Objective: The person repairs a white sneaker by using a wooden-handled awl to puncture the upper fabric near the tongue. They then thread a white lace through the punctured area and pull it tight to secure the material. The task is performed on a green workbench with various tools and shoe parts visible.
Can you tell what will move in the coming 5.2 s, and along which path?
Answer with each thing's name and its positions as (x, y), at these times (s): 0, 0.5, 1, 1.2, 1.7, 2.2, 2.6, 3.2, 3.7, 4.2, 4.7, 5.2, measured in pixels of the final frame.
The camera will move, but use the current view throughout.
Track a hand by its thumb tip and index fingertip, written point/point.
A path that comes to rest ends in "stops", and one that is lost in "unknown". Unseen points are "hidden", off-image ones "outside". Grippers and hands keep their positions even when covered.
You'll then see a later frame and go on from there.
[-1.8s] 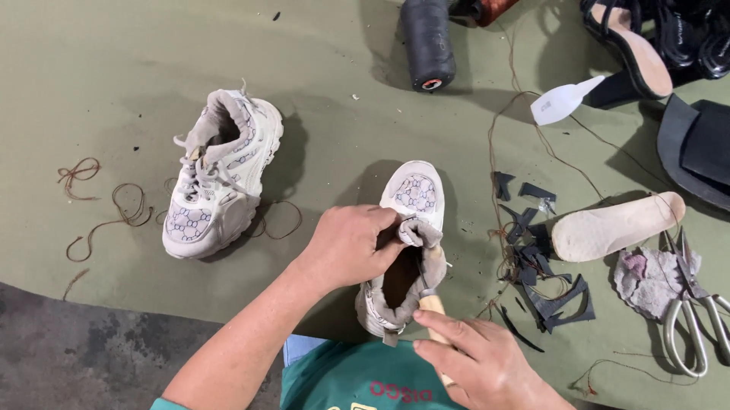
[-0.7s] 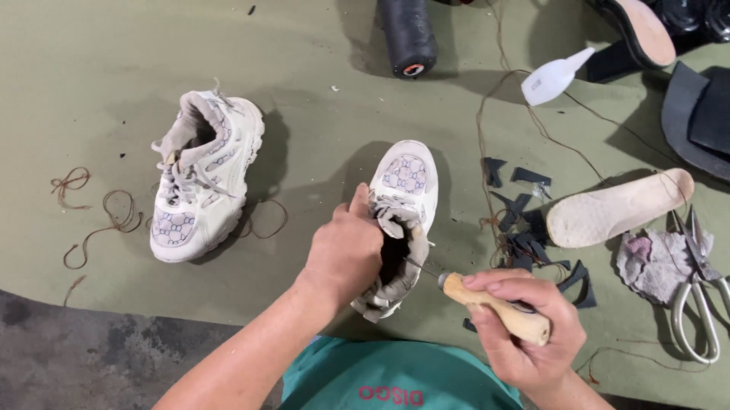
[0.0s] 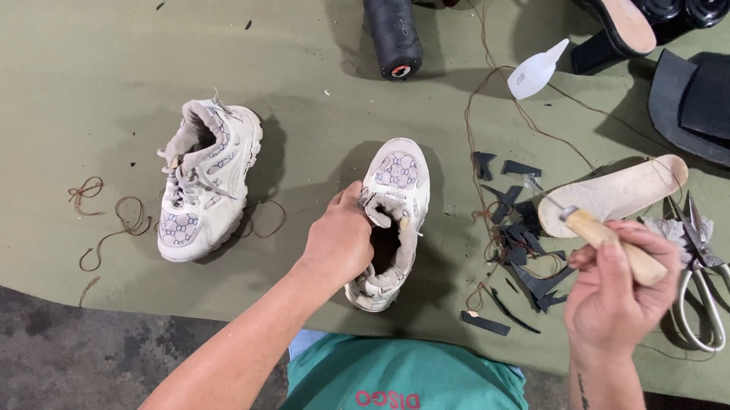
white patterned sneaker: (391, 222) (386, 225) (379, 244) (378, 245) (383, 243) (380, 242) (369, 241) (377, 235) (383, 238) (383, 238) (383, 238) (378, 253)
wooden-handled awl: (600, 236) (600, 245) (618, 244) (591, 235) (600, 222) stops
thin brown stitching thread: hidden hidden hidden hidden hidden hidden hidden hidden (387, 248) (377, 266) (367, 282) (358, 297)
left hand: (352, 241)/(361, 212) (371, 250)/(359, 260) (366, 282)/(360, 294) (353, 288)/(361, 300) (352, 289)/(369, 285) (362, 264)/(361, 275) (342, 306)/(341, 313) (372, 305)/(376, 300) (346, 252)/(351, 252) (353, 262)/(384, 247) (370, 262)/(354, 225) (334, 264)/(368, 231)
right hand: (607, 245)/(623, 238) (604, 242)/(617, 240) (613, 245)/(628, 246) (574, 242)/(590, 236) (462, 272)/(467, 247) (385, 274)/(370, 245) (374, 272)/(370, 254) (366, 267)/(359, 246) (426, 242)/(419, 244) (405, 338)/(395, 331) (420, 359)/(398, 320) (400, 281)/(396, 279)

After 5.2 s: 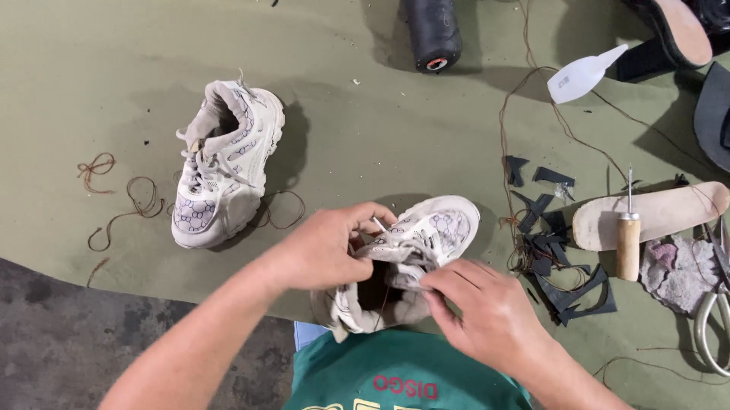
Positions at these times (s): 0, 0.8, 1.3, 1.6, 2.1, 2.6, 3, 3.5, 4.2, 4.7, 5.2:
white patterned sneaker: (405, 257) (436, 250) (440, 245) (443, 249) (449, 256) (451, 258) (445, 256) (449, 259) (446, 254) (453, 254) (452, 251)
thin brown stitching thread: (383, 303) hidden hidden hidden hidden (447, 282) (442, 281) (446, 277) (447, 252) (465, 254) (456, 267)
left hand: (360, 266)/(396, 234) (392, 260)/(395, 255) (391, 263)/(390, 252) (389, 257)/(389, 256) (391, 274)/(392, 272) (404, 254)/(401, 257) (409, 249)/(409, 266) (415, 258)/(412, 271) (418, 253)/(423, 257) (417, 266)/(425, 273) (410, 257)/(419, 258)
right hand: (428, 289)/(424, 287) (434, 264)/(460, 272) (446, 262)/(441, 271) (444, 263)/(442, 269) (449, 263)/(445, 262) (460, 263)/(455, 264) (460, 261)/(455, 261) (461, 255)/(459, 254) (457, 255)/(450, 258) (478, 253)/(472, 256) (456, 284)/(455, 284)

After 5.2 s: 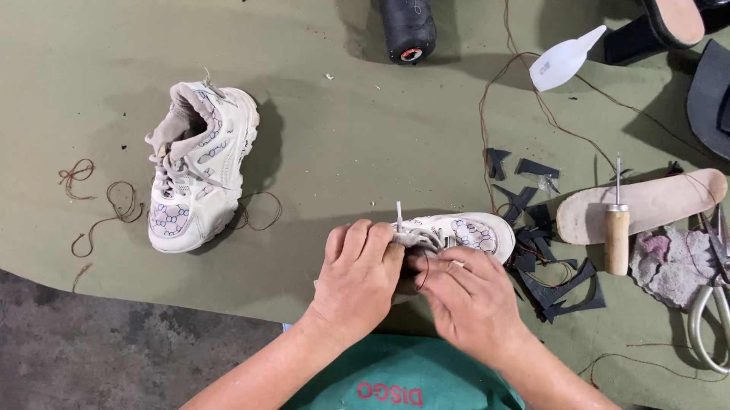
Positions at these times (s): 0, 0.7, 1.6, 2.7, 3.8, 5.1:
white patterned sneaker: (422, 248) (419, 244) (418, 253) (405, 260) (412, 254) (411, 256)
thin brown stitching thread: (425, 265) (431, 240) (430, 224) (399, 212) (405, 207) (406, 202)
left hand: (380, 256)/(389, 256) (392, 262)/(394, 274) (394, 224)/(398, 227) (402, 240)/(403, 236) (400, 238)/(408, 236) (390, 234)/(398, 231)
right hand: (424, 283)/(425, 283) (430, 255)/(425, 249) (421, 244)/(424, 249) (394, 219)/(393, 221) (419, 242)/(417, 229) (415, 237)/(411, 230)

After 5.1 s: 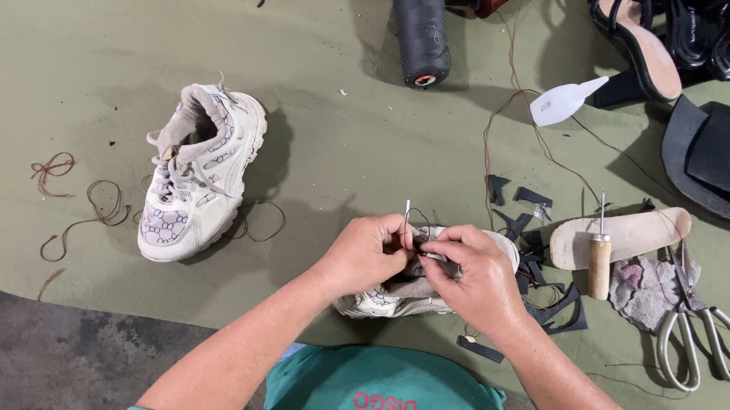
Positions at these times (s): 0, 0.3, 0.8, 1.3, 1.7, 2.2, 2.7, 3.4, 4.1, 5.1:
thin brown stitching thread: (420, 223) (419, 224) (415, 224) (418, 227) (417, 227) (416, 226) (415, 231) (421, 225) (422, 233) (416, 241)
left hand: (402, 254)/(410, 251) (402, 254)/(408, 247) (405, 256)/(407, 246) (403, 259)/(406, 248) (401, 257)/(406, 245) (400, 254)/(409, 240) (404, 256)/(405, 239) (405, 261)/(408, 241) (402, 256)/(400, 253) (387, 259)/(392, 262)
right hand: (427, 258)/(424, 251) (428, 254)/(423, 249) (433, 252)/(418, 247) (429, 255)/(423, 253) (425, 258)/(423, 254) (427, 264)/(424, 261) (427, 263)/(423, 254) (422, 263)/(424, 255) (429, 271)/(427, 262) (433, 241)/(427, 235)

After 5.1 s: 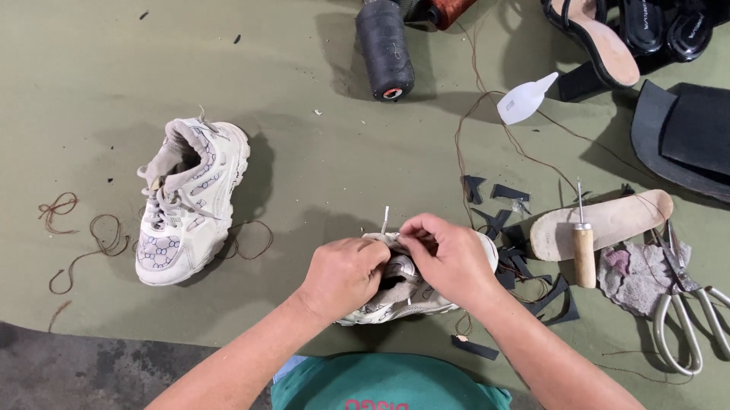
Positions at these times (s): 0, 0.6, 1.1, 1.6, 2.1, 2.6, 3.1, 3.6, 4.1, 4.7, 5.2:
thin brown stitching thread: (395, 243) (385, 239) (385, 247) (386, 247) (386, 245) (389, 257) (391, 240) (394, 240) (393, 243) stops
left hand: (371, 262)/(374, 265) (369, 254)/(370, 258) (375, 254)/(370, 266) (378, 249)/(370, 263) (377, 247)/(376, 255) (372, 258)/(374, 249) (381, 227)/(392, 241) (388, 240)/(392, 241) (386, 247)/(390, 247) stops
right hand: (408, 240)/(402, 235) (410, 240)/(396, 245) stops

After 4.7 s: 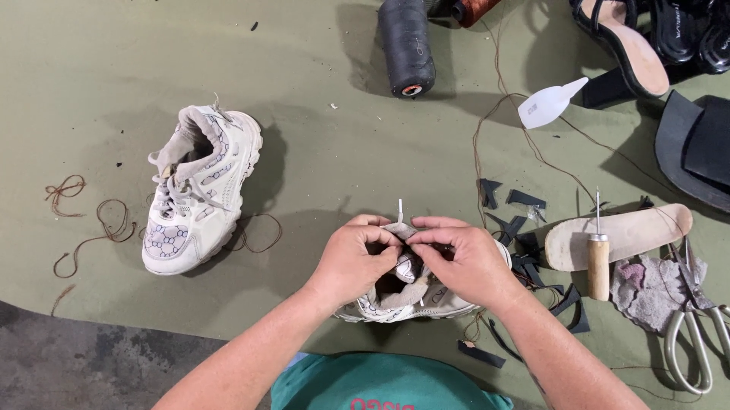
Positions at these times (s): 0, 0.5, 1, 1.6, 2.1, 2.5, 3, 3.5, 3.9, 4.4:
thin brown stitching thread: (405, 245) (405, 249) (405, 249) (400, 261) (396, 270) (379, 282) (367, 282) (380, 286) hidden hidden
left hand: (397, 252)/(401, 249) (396, 251)/(401, 248) (396, 253)/(401, 249) (367, 265)/(374, 272) (375, 284)/(372, 276) (369, 290)/(361, 302) (346, 278)/(344, 295) (359, 282)/(356, 293) (387, 264)/(397, 238) (376, 254)/(392, 255)
right hand: (420, 248)/(409, 241) (417, 257)/(409, 245) (417, 254)/(411, 247) (421, 261)/(417, 256) (426, 263)/(424, 267) (426, 264)/(425, 268) (430, 275)/(424, 271) (447, 288)/(433, 276) (402, 337)/(401, 281) (424, 328)/(431, 323)

